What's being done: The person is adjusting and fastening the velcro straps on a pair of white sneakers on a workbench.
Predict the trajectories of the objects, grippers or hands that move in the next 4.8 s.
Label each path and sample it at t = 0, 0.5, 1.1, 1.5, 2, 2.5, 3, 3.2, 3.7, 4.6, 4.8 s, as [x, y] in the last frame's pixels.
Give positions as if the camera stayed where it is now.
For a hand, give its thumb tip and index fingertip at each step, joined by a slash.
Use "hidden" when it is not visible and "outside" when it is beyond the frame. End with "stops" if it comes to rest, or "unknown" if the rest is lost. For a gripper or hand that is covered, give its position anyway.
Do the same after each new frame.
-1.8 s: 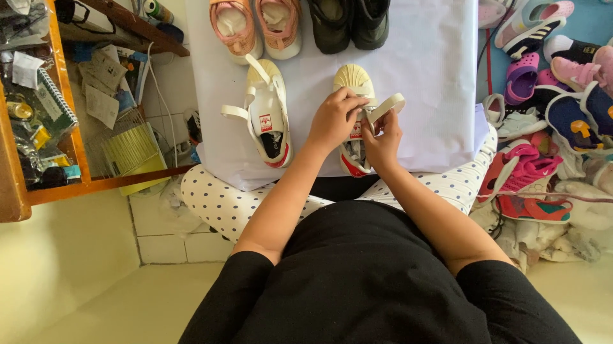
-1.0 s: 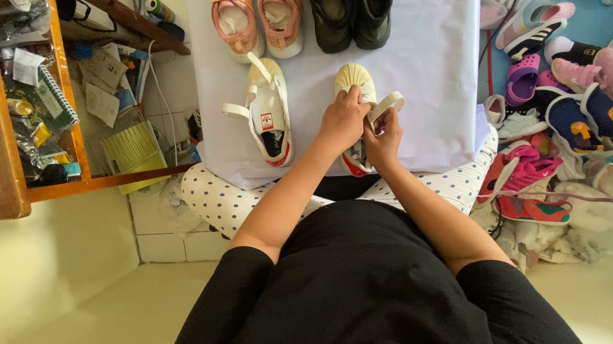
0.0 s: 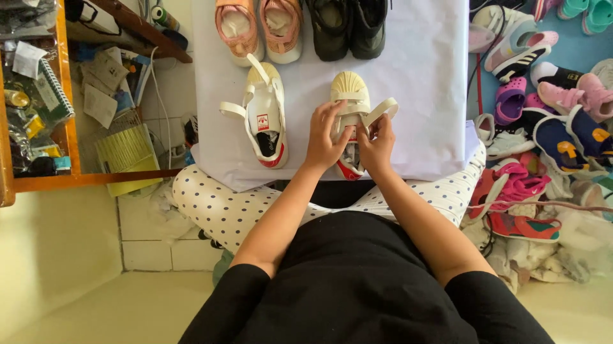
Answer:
left hand: [352, 125]/[346, 100] [339, 137]/[334, 108] [339, 134]/[333, 107] [338, 134]/[333, 106] [340, 133]/[334, 106] [341, 129]/[335, 119] [334, 124]/[330, 128] [333, 121]/[333, 125] [327, 121]/[331, 130] stops
right hand: [362, 124]/[370, 124] [358, 125]/[368, 128] [380, 100]/[385, 90] [360, 96]/[361, 88] [344, 125]/[338, 110] [352, 122]/[354, 120] [347, 118]/[345, 104] [346, 120]/[346, 108] [349, 127]/[350, 126] [340, 121]/[333, 114] [339, 125]/[334, 119]

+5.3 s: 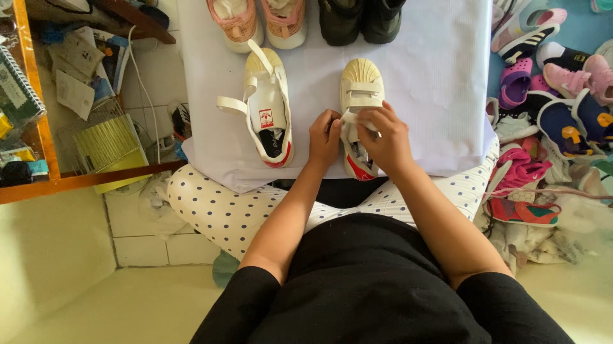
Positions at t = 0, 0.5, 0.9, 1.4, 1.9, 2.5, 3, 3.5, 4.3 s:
left hand: [337, 118]/[342, 125] [338, 118]/[341, 124] [337, 118]/[342, 114] [338, 118]/[340, 122] [336, 117]/[337, 126] [341, 114]/[336, 100] [317, 107]/[322, 92] [335, 114]/[333, 102] [369, 117]/[374, 106]
right hand: [358, 124]/[356, 120] [357, 127]/[354, 123] [348, 126]/[345, 123] [349, 125]/[346, 119] [362, 134]/[385, 101] [361, 129]/[391, 92] stops

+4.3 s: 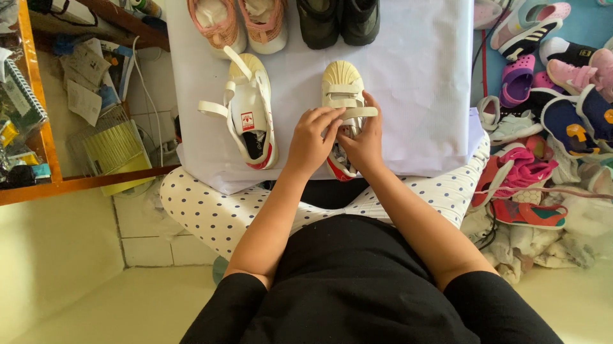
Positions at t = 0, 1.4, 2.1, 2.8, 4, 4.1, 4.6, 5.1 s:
peach knit sneaker: [215, 10] [215, 10] [215, 10] [215, 10] [215, 10] [215, 10] outside [193, 1]
left hand: [340, 120]/[345, 109] [336, 129]/[333, 118] [339, 127]/[337, 125] [315, 120]/[318, 119] [306, 120]/[312, 120] [301, 120]/[310, 115] [224, 37]/[206, 29] [208, 49]/[200, 55]
right hand: [337, 131]/[365, 93] [355, 128]/[364, 92] [350, 127]/[376, 87] [350, 127]/[364, 96] [354, 127]/[364, 114] [361, 125]/[366, 111] [358, 122]/[363, 116] [359, 124]/[365, 118]

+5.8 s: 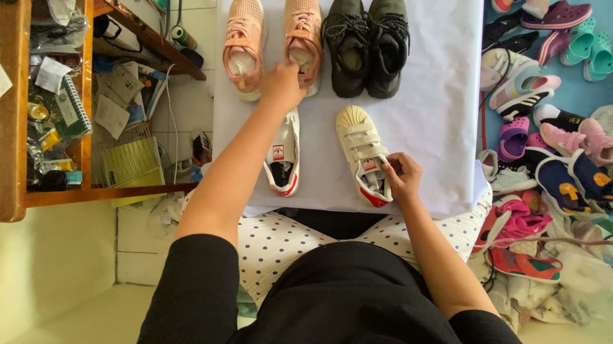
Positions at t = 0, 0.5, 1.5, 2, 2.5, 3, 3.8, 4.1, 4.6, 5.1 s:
peach knit sneaker: [303, 43] [284, 43] stops
black lace-up shoe: [347, 45] [347, 45] [347, 45] [346, 44] [331, 41] [328, 39] stops
black lace-up shoe: [387, 46] [387, 46] [387, 46] [387, 46] [387, 46] [387, 46] [364, 39] stops
left hand: [310, 89]/[294, 75] [271, 88]/[274, 85] [260, 65]/[227, 26] [358, 78]/[351, 60] [340, 80]/[332, 69] [352, 92]/[340, 48] [369, 78]/[363, 66] [373, 90]/[360, 66] [275, 158]/[267, 134] [271, 169]/[258, 134]

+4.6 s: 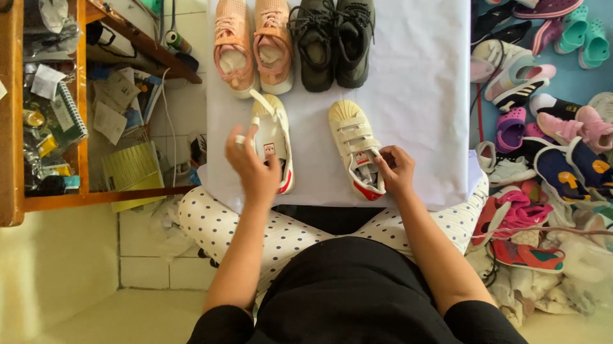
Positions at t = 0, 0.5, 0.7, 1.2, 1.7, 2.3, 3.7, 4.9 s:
white velcro sneaker with red heel: [356, 149] [356, 150] [357, 149] [425, 82] [437, 34] stops
white velcro sneaker with red heel: [273, 143] [272, 144] [272, 144] [289, 144] [289, 144] [290, 143] [348, 157] [348, 157]
left hand: [266, 153]/[256, 129] [264, 164]/[250, 131] [259, 163]/[255, 131] [275, 162]/[278, 130] [275, 163]/[278, 130] [275, 164]/[279, 131] [332, 174]/[323, 141] [335, 120]/[345, 108]
right hand: [374, 156]/[379, 152] [371, 159]/[379, 153] [376, 158]/[377, 154] [446, 94]/[448, 118] [458, 40]/[458, 52] [477, 29]/[467, 37] [372, 146]/[378, 136] [366, 137]/[365, 140]

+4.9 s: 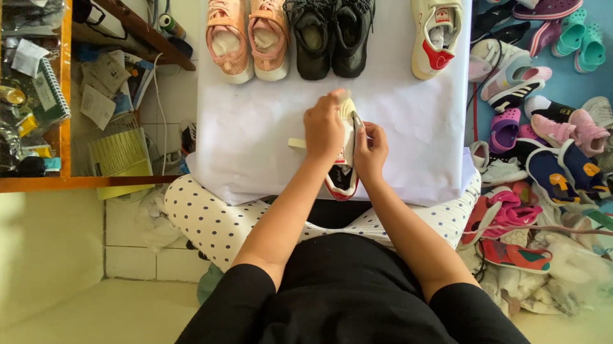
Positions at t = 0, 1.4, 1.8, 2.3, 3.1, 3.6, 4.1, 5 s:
left hand: [332, 107]/[343, 95] [350, 129]/[355, 118] [344, 123]/[344, 117] [349, 126]/[351, 119] [351, 129]/[351, 117] [350, 127]/[351, 118] [351, 122]/[349, 109] [348, 126]/[346, 121]

